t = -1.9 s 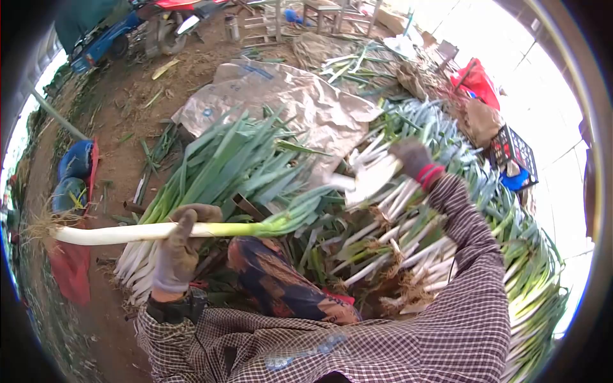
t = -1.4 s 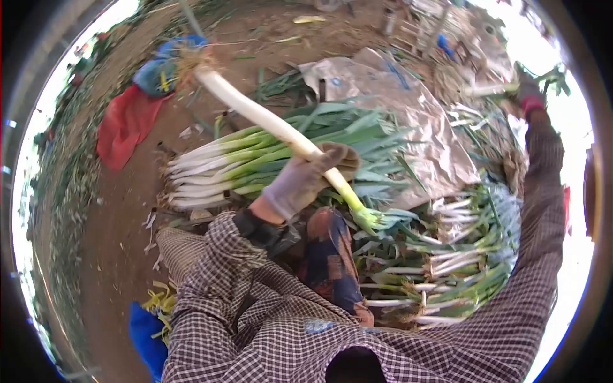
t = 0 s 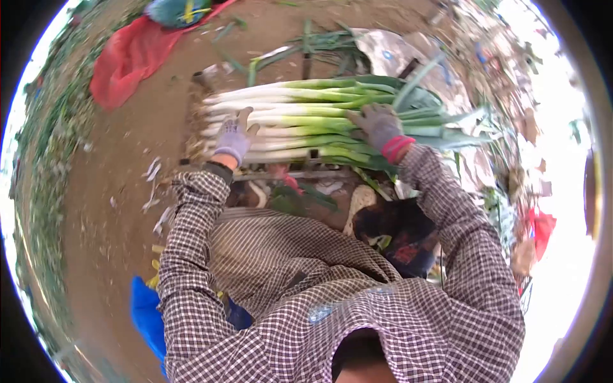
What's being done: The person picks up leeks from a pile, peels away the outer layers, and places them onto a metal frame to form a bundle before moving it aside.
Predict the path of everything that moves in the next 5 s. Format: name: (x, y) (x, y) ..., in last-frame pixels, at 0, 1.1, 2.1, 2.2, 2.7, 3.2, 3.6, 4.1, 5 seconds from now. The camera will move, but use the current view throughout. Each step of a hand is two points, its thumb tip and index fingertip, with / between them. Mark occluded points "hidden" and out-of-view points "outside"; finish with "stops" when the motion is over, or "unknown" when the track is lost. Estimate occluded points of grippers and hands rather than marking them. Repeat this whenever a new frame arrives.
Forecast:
bunch of leeks with roots: hidden hidden (484, 215) (485, 215) (491, 238) (470, 252) (467, 250) (471, 239) (469, 224)
left hand: (257, 128)/(247, 110) (287, 118)/(294, 96) (437, 168)/(437, 161) (438, 169)/(437, 162) (437, 176)/(431, 165) (489, 236)/(496, 231) (450, 283)/(453, 275) (440, 260)/(435, 257) (438, 244)/(432, 238)
right hand: (357, 133)/(351, 115) (466, 212)/(464, 213) (465, 204)/(463, 198) (467, 211)/(464, 205) (477, 246)/(475, 244) (444, 280)/(441, 273) (445, 282)/(446, 273) (449, 261)/(456, 246) (458, 259)/(457, 250)

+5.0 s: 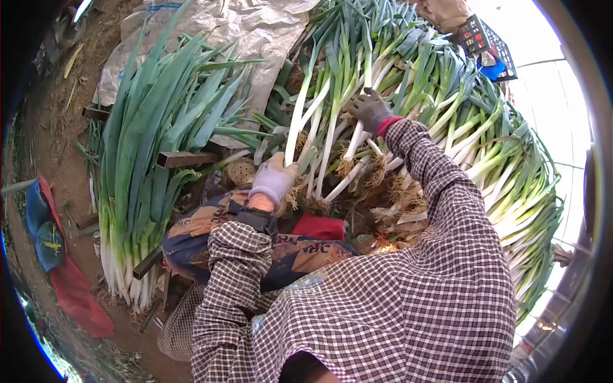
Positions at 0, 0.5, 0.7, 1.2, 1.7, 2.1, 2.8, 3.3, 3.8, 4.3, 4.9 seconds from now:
bunch of leeks with roots: (303, 94) (290, 88) (292, 87) (329, 103) (355, 111) (372, 98) (369, 115) (379, 107) (403, 130) (390, 121) (382, 133)
single leek with roots: (367, 91) (358, 97) (384, 89) hidden hidden hidden hidden hidden hidden hidden hidden
single leek with roots: hidden hidden hidden hidden hidden hidden (448, 133) (455, 117) (405, 160) hidden hidden
single leek with roots: hidden hidden hidden hidden hidden hidden hidden hidden (485, 150) (477, 137) (428, 150)
left hand: (294, 165)/(286, 162) (279, 144)/(278, 148) (282, 144)/(281, 145) (322, 173)/(316, 162) (330, 183)/(324, 180) (273, 203)/(263, 181) (324, 173)/(337, 179) (344, 182)/(348, 179) (374, 199)/(378, 205) (363, 204)/(366, 202) (361, 202)/(364, 202)
right hand: (358, 117)/(347, 110) (353, 122)/(345, 121) (379, 112)/(366, 110) (350, 118)/(326, 100) (341, 139)/(332, 133) (371, 118)/(359, 110) (427, 145)/(430, 141) (443, 124)/(449, 123) (419, 149)/(412, 147) (454, 144)/(458, 143) (375, 178)/(383, 172)

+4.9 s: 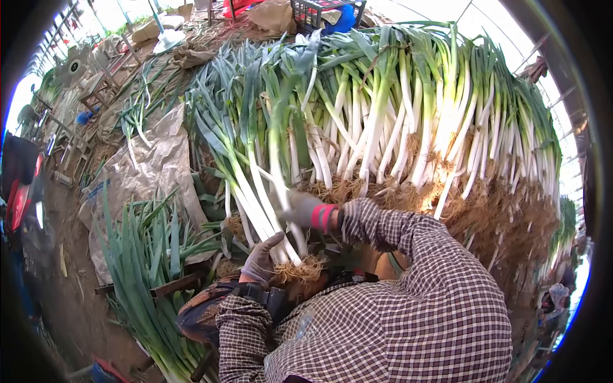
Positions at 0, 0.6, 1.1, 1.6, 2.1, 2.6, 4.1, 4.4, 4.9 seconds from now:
bunch of leeks with roots: (247, 182) (246, 172) (237, 174) (231, 194) (235, 196) (236, 200) (153, 369) (158, 367) (170, 380)
pair of thick leeks: (379, 105) (378, 107) (363, 101) (308, 137) (274, 155) hidden hidden hidden hidden
left hand: (278, 236)/(287, 231) (276, 236)/(288, 234) (271, 236)/(285, 233) (262, 240)/(271, 238) (266, 239)/(277, 239) (254, 233)/(269, 238) outside outside outside
right hand: (276, 211)/(288, 198) (365, 124)/(391, 106) (358, 112)/(349, 112) (305, 149)/(300, 155) (273, 170)/(267, 169) (244, 216)/(247, 195) (155, 366)/(163, 369) (175, 378)/(177, 376) (151, 355)/(143, 350)

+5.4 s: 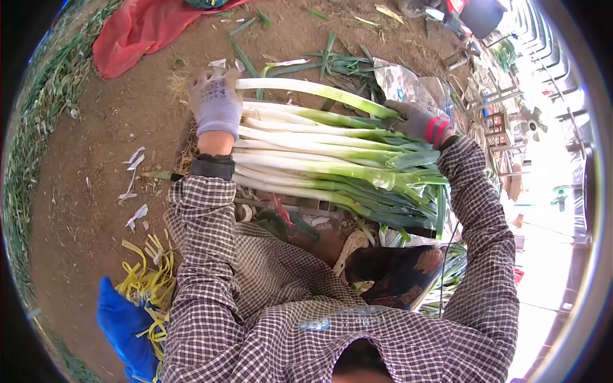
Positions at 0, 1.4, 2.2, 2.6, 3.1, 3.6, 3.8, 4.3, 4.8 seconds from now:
long curved leek: (330, 93) (407, 119) (342, 133) hidden hidden hidden hidden hidden hidden
long white and green leek: hidden hidden hidden (364, 91) (317, 117) (318, 109) (325, 97) (306, 99) (320, 105)
left hand: (237, 90)/(235, 78) (99, 189)/(93, 173) (315, 165)/(320, 157) (332, 179)/(342, 159) (300, 97)/(311, 101) (300, 93)/(309, 98) (306, 97)/(310, 97) (329, 122)/(324, 115) (230, 101)/(231, 99)
right hand: (388, 126)/(382, 109) (466, 172)/(468, 159) (383, 156)/(379, 144) (398, 131)/(389, 120) (373, 108)/(362, 104) (365, 138)/(362, 110) (378, 125)/(368, 114) (355, 127)/(350, 108) (365, 128)/(358, 112)

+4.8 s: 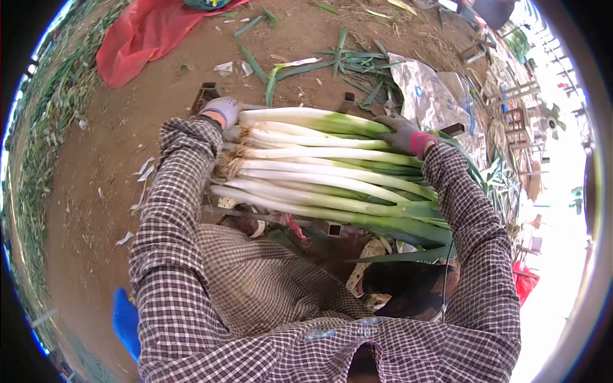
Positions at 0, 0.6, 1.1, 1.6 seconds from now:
long white and green leek: (330, 117) (319, 120) (341, 134) (341, 134)
left hand: (234, 112)/(235, 109) (240, 109)/(239, 109) (280, 153)/(277, 133) (259, 139)/(258, 116)
right hand: (382, 138)/(374, 120) (367, 137)/(363, 122) (364, 164)/(364, 139) (397, 167)/(392, 138)

